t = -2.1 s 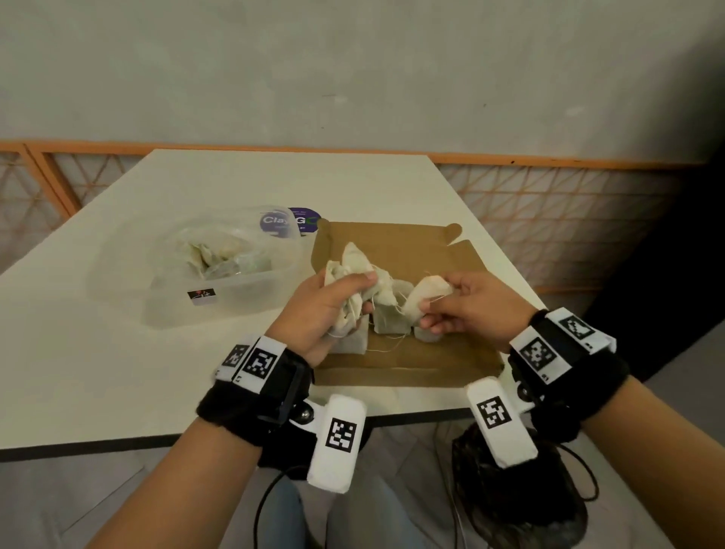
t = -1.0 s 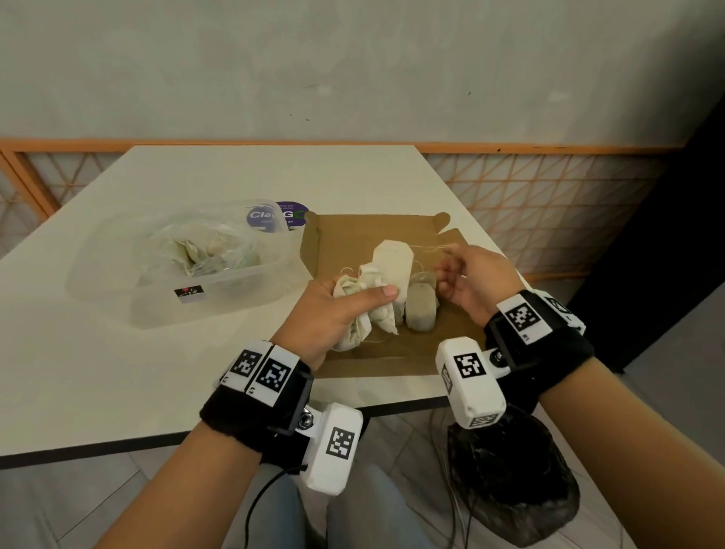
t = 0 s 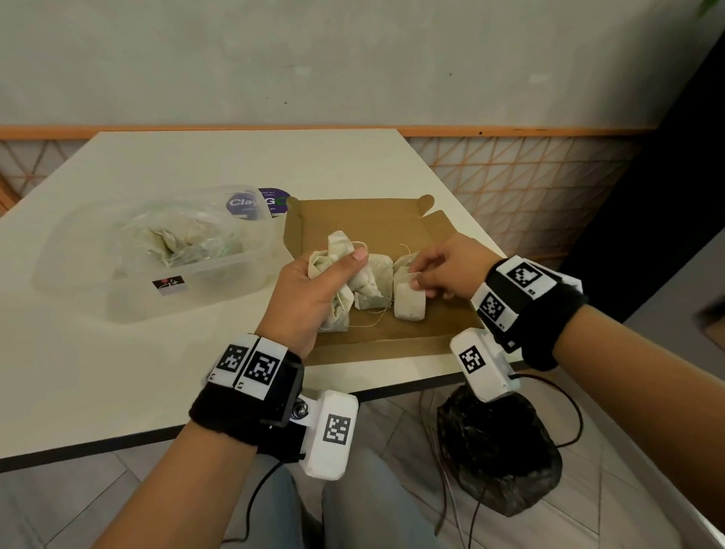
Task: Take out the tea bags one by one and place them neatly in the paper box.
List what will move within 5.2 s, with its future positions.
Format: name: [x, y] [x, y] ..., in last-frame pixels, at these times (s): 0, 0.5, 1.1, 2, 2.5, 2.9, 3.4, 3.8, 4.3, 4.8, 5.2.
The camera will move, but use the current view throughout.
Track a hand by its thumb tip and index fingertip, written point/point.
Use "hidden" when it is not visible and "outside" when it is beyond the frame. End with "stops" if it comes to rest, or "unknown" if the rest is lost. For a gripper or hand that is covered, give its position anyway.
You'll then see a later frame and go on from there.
white tea bag: [409, 295] [406, 294] [406, 291] [400, 293] [409, 291] [406, 250] [415, 208] [414, 308] [410, 278] [409, 299] [403, 299]
right hand: [412, 283]/[409, 277] [414, 304]/[412, 305] [404, 303]/[416, 299] [409, 286]/[419, 281] [408, 256]/[409, 250] [409, 228]/[406, 220] [420, 190]/[418, 188] [413, 294]/[411, 292] [419, 265]/[416, 262] [411, 280]/[411, 278] [421, 329]/[410, 329]

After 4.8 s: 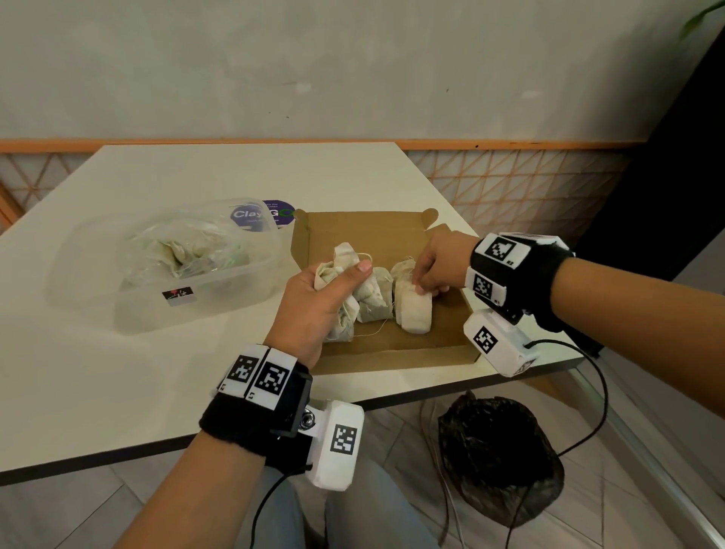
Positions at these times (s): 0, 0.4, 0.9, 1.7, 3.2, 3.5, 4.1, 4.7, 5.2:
bunch of white tea bags: [343, 286] [343, 285] [338, 279] [332, 288] [288, 283] [290, 278] [292, 281] [300, 286] [327, 289]
white tea bag: [416, 309] [411, 308] [395, 309] stops
white tea bag: hidden hidden hidden [383, 272] [332, 333] [322, 324] [314, 335] [324, 331] [324, 331]
white tea bag: hidden hidden hidden hidden hidden hidden hidden [332, 248] [359, 203]
left hand: [368, 264]/[366, 261] [372, 262]/[366, 260] [352, 248]/[360, 256] [348, 270]/[351, 272] [297, 257]/[295, 261] [300, 257]/[298, 260] [298, 256]/[302, 262] [318, 251]/[322, 253] [354, 269]/[352, 266]
right hand: [414, 290]/[414, 288] [425, 338]/[414, 339] [403, 285]/[405, 285] [396, 279]/[393, 276] [342, 333]/[347, 318] [332, 325]/[332, 318] [326, 326]/[320, 331] [342, 243]/[342, 241] [379, 189]/[383, 193]

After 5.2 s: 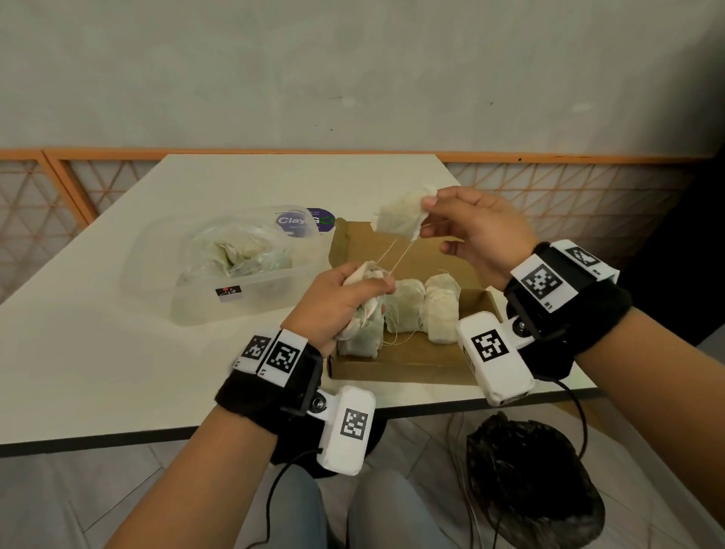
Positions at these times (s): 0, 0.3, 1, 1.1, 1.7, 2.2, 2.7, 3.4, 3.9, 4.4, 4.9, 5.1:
bunch of white tea bags: [365, 294] [360, 274] [358, 290] [358, 292] [331, 282] [344, 281] [355, 280] [355, 263] [360, 256] [318, 233] [369, 279] [364, 279]
white tea bag: [402, 214] [391, 231] [398, 268] [398, 267] [404, 322] stops
white tea bag: hidden hidden hidden hidden hidden hidden [375, 277] [377, 308] [373, 308] [394, 283] [411, 273] [411, 280]
left hand: [392, 277]/[390, 274] [387, 236]/[386, 254] [390, 288]/[388, 281] [391, 283]/[385, 292] [336, 232]/[345, 255] [334, 230]/[354, 254] [361, 241]/[375, 247] [350, 238]/[363, 247] [347, 228]/[366, 237] [305, 214]/[318, 211] [401, 257]/[400, 263] [397, 258]/[393, 263]
right hand: [421, 201]/[425, 205] [404, 217]/[406, 225] [399, 260]/[404, 261] [399, 246]/[403, 246] [398, 303]/[399, 299] [363, 260]/[382, 276] [382, 273]/[382, 259] [367, 292]/[374, 291] [372, 297]/[369, 290] [398, 285]/[397, 281] [417, 265]/[415, 260] [420, 269]/[416, 266]

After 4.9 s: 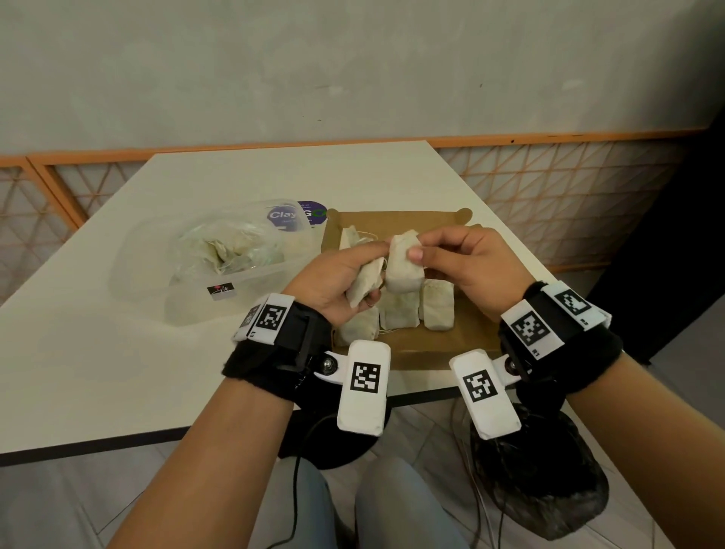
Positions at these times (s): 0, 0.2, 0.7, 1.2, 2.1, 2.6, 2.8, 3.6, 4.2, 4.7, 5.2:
bunch of white tea bags: [361, 269] [357, 270] [351, 264] [345, 267] [349, 278] [349, 281] [345, 278] [359, 287] [342, 284] stops
white tea bag: [403, 261] [404, 268] [404, 269] [412, 266] [395, 252] [396, 262] [402, 257] [401, 280] [447, 326] [438, 316] [433, 313]
left hand: [393, 246]/[392, 251] [389, 247]/[385, 252] [377, 234]/[377, 241] [373, 251]/[373, 258] [392, 249]/[388, 256] [386, 254]/[378, 255] [374, 251]/[375, 252] [399, 266]/[396, 266] [359, 246]/[369, 246] stops
right hand: [409, 253]/[406, 248] [412, 257]/[408, 253] [412, 261]/[410, 259] [411, 252]/[410, 257] [400, 244]/[401, 233] [396, 243]/[394, 235] [409, 230]/[409, 225] [401, 261]/[398, 249] [441, 314]/[439, 306] [436, 284]/[435, 271] [445, 322]/[426, 319]

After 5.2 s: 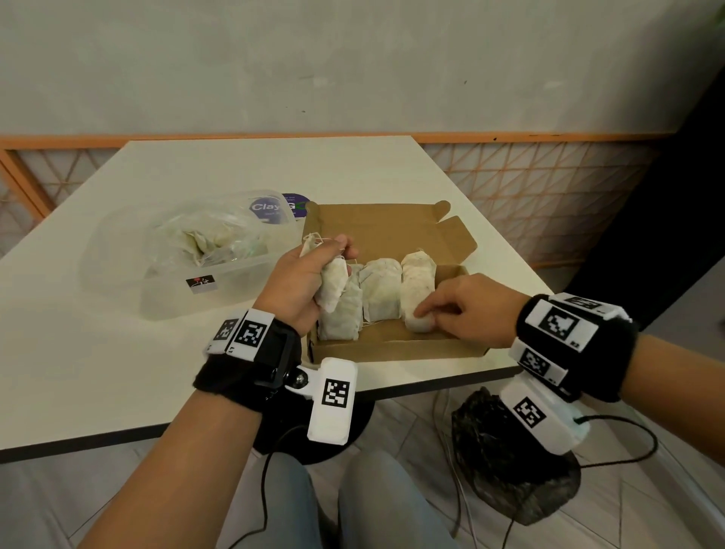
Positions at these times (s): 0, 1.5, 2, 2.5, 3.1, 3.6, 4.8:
bunch of white tea bags: [328, 276] [328, 276] [347, 249] [353, 255] [344, 266] [340, 264] [355, 232]
white tea bag: hidden hidden hidden [365, 241] [373, 243] [394, 244] [370, 254]
left hand: [344, 237]/[353, 240] [344, 242]/[352, 245] [343, 215]/[357, 223] [355, 237]/[362, 233] [356, 242]/[360, 241] [342, 242]/[350, 243] [321, 223]/[352, 230]
right hand: [430, 314]/[410, 312] [420, 307]/[445, 320] [359, 249]/[380, 252] [366, 225]/[368, 229] [386, 238]/[388, 234] [412, 229]/[393, 224] [375, 230]/[366, 240]

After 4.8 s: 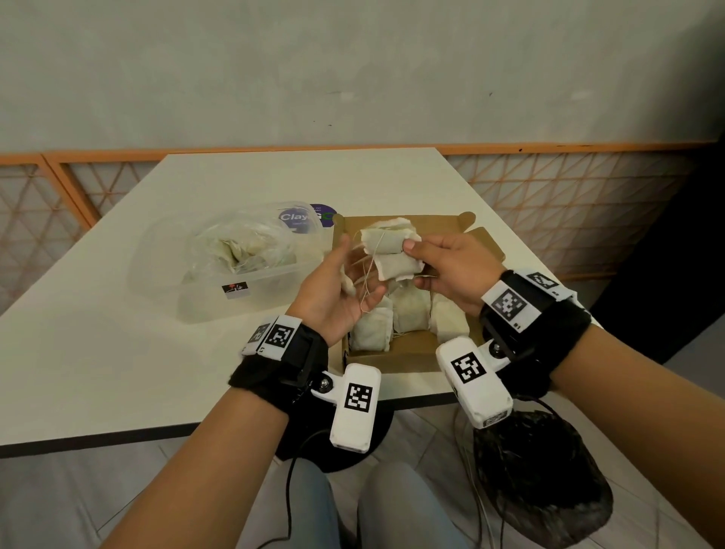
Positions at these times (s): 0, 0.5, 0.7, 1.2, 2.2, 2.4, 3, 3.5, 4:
bunch of white tea bags: [383, 243] [375, 251] [371, 253] [349, 261] [363, 244] [364, 247] [365, 243] [364, 249] hidden
white tea bag: [397, 265] [404, 266] [402, 267] [420, 242] [407, 276] [403, 277] [401, 268] [402, 273] [415, 270]
left hand: [350, 234]/[379, 241] [382, 240]/[387, 248] [388, 248]/[387, 252] [357, 242]/[358, 246] [383, 248]/[378, 254] [388, 240]/[379, 261] [387, 249]/[390, 248] [382, 247]/[384, 254] [321, 246]/[333, 204]
right hand: [402, 242]/[393, 250] [398, 242]/[404, 259] [392, 244]/[403, 254] [430, 227]/[431, 238] [411, 258]/[396, 231] [399, 259]/[393, 245] [402, 260]/[406, 249] [412, 260]/[415, 252] [421, 259]/[426, 251]

